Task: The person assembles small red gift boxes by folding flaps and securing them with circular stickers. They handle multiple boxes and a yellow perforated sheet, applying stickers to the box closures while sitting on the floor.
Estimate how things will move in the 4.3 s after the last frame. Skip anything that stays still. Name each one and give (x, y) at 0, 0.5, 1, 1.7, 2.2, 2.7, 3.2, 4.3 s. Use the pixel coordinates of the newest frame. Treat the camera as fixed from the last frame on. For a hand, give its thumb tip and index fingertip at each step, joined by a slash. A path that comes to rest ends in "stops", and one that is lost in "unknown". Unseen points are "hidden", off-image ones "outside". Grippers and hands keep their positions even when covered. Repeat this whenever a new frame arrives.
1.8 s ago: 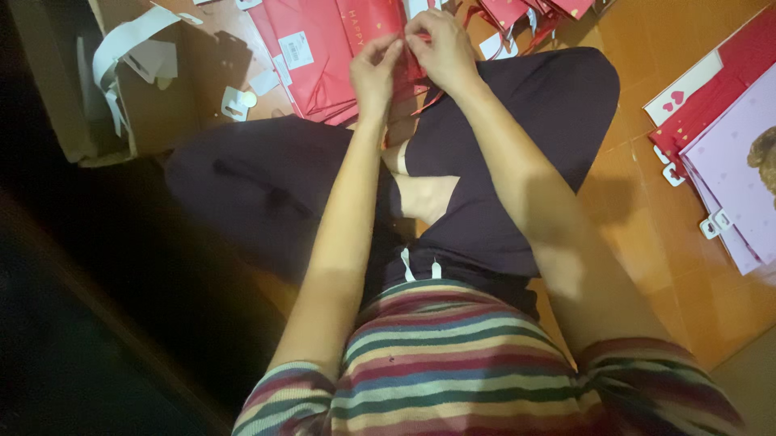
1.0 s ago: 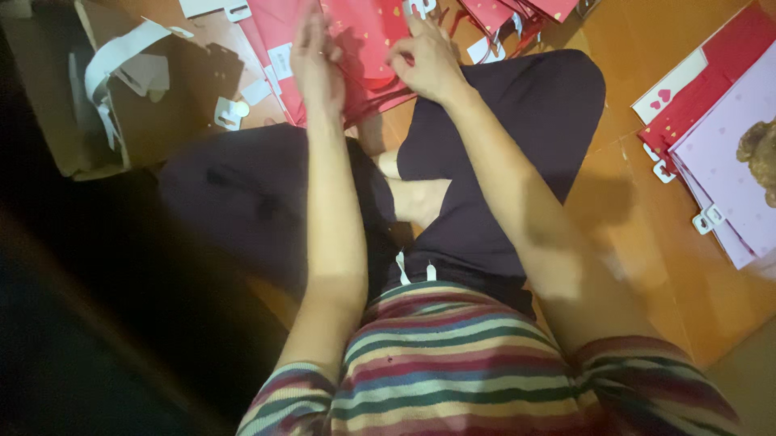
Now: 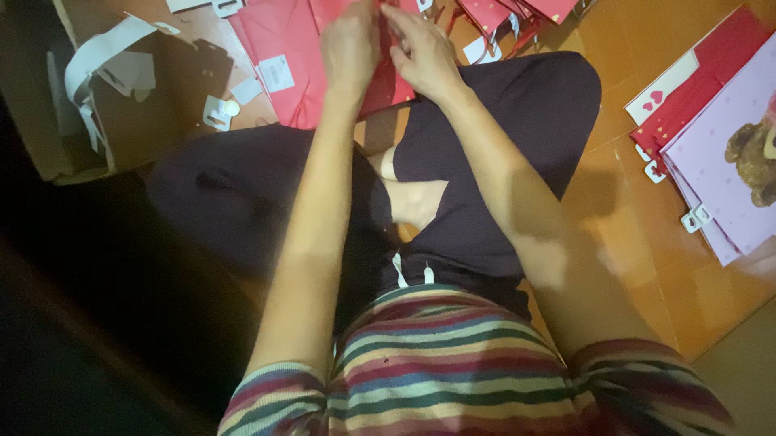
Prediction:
red gift bag with gold hearts: (321, 55) (328, 62) (328, 61) (334, 61) (349, 36) outside stops
red ribbon handle: hidden hidden hidden hidden hidden hidden outside (428, 104)
left hand: (371, 17)/(371, 12) (399, 29)/(378, 33) (368, 18)/(355, 32) (368, 37)/outside outside/(334, 2) unknown
right hand: (394, 48)/(387, 4) (399, 35)/(394, 24) outside (378, 61)/(359, 49) (390, 50)/(400, 52) outside outside outside/(420, 10)

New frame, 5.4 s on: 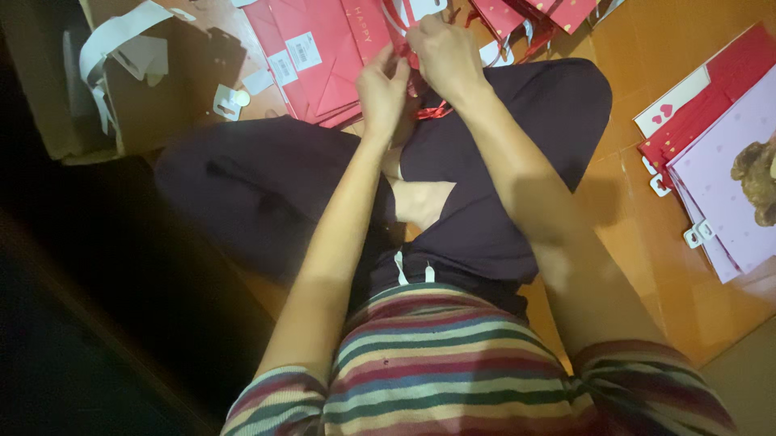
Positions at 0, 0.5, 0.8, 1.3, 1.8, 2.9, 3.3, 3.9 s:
red gift bag with gold hearts: (349, 36) (348, 35) (341, 36) (353, 35) (353, 38) (346, 54) (347, 52) (341, 55)
red ribbon handle: (432, 109) (432, 109) (428, 106) (384, 37) (375, 51) hidden hidden hidden
left hand: (403, 61)/(397, 42) (404, 48)/(398, 32) (400, 47)/(396, 47) (341, 23)/(317, 15) outside (400, 19)/(391, 7) (415, 27)/(399, 11) (385, 19)/(368, 2)
right hand: (420, 47)/(417, 41) (417, 44)/(417, 42) (418, 35)/outside (420, 57)/(409, 37) (413, 40)/(421, 44) (418, 27)/(408, 3) (421, 30)/(421, 22) (410, 51)/(406, 42)

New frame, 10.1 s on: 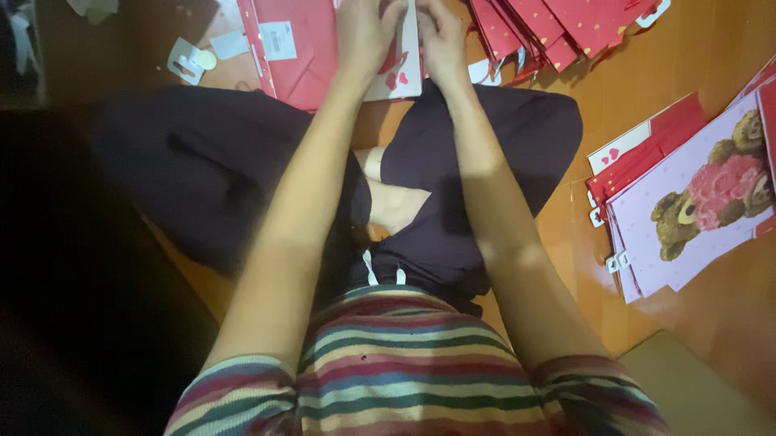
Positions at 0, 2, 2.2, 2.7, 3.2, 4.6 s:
white and red gift bag with pink hearts: (339, 42) outside stops
red gift bag with gold hearts: hidden (357, 28) (359, 30) (339, 24) (347, 20) (344, 25)
red ribbon handle: hidden hidden hidden outside (440, 41) (423, 79)
left hand: outside outside outside (412, 6)/outside (418, 74)/(429, 70) (400, 45)/(397, 37)
right hand: (412, 4)/outside (591, 5)/outside outside outside outside (420, 35)/(431, 22)

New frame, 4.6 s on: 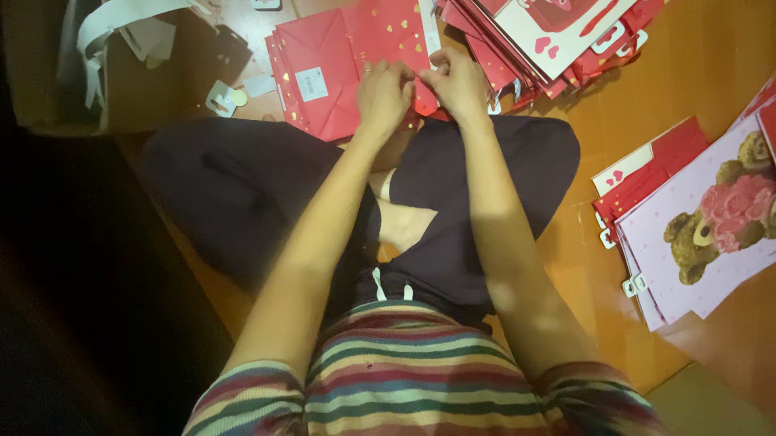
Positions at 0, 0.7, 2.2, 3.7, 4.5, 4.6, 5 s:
red gift bag with gold hearts: (358, 67) (355, 64) (353, 63) (349, 72) (343, 72) (342, 70) (346, 78)
red ribbon handle: (430, 111) (425, 117) (420, 129) (378, 72) (380, 85) (380, 86) (381, 92)
left hand: (409, 82)/(406, 75) (426, 82)/(399, 78) (404, 87)/(406, 70) (368, 37)/(368, 25) (383, 48)/(384, 45) (383, 50)/(384, 47) (385, 57)/(381, 57)
right hand: (426, 73)/(436, 62) (433, 54)/(436, 58) (415, 76)/(417, 69) (392, 73)/(417, 28) (397, 76)/(403, 35) (395, 78)/(399, 37) (409, 52)/(395, 43)

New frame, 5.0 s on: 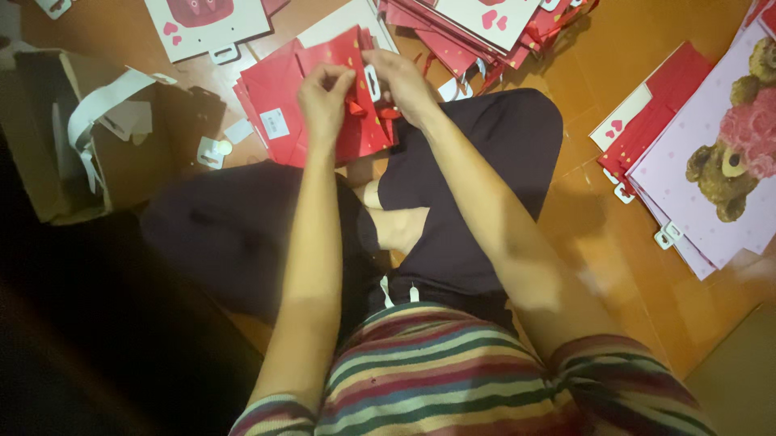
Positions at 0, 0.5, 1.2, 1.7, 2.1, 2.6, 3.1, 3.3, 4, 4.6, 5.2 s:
red gift bag with gold hearts: (318, 103) (319, 106) (313, 103) (326, 73) (404, 50) (399, 53) (501, 18) stops
white and red gift bag with pink hearts: (346, 24) (346, 24) (346, 24) (346, 24) (346, 24) (346, 24) (346, 24) (346, 24) (283, 126) (285, 114) (279, 121)
left hand: (350, 72)/(347, 73) (363, 73)/(359, 83) (340, 73)/(325, 46) (324, 48)/(307, 24) (379, 83)/(362, 49) (402, 90)/(357, 48) (406, 101)/(367, 53) (404, 103)/(367, 56) (401, 118)/(364, 74) (361, 76)/(349, 63) (370, 75)/(367, 70)
right hand: (371, 61)/(357, 57) (373, 74)/(367, 65) (369, 97)/(362, 83) (401, 51)/(399, 41) (471, 3)/outside (463, 17)/(474, 11) outside (435, 51)/(432, 38) (399, 60)/(401, 51) (373, 83)/(378, 73) (376, 75)/(384, 77)

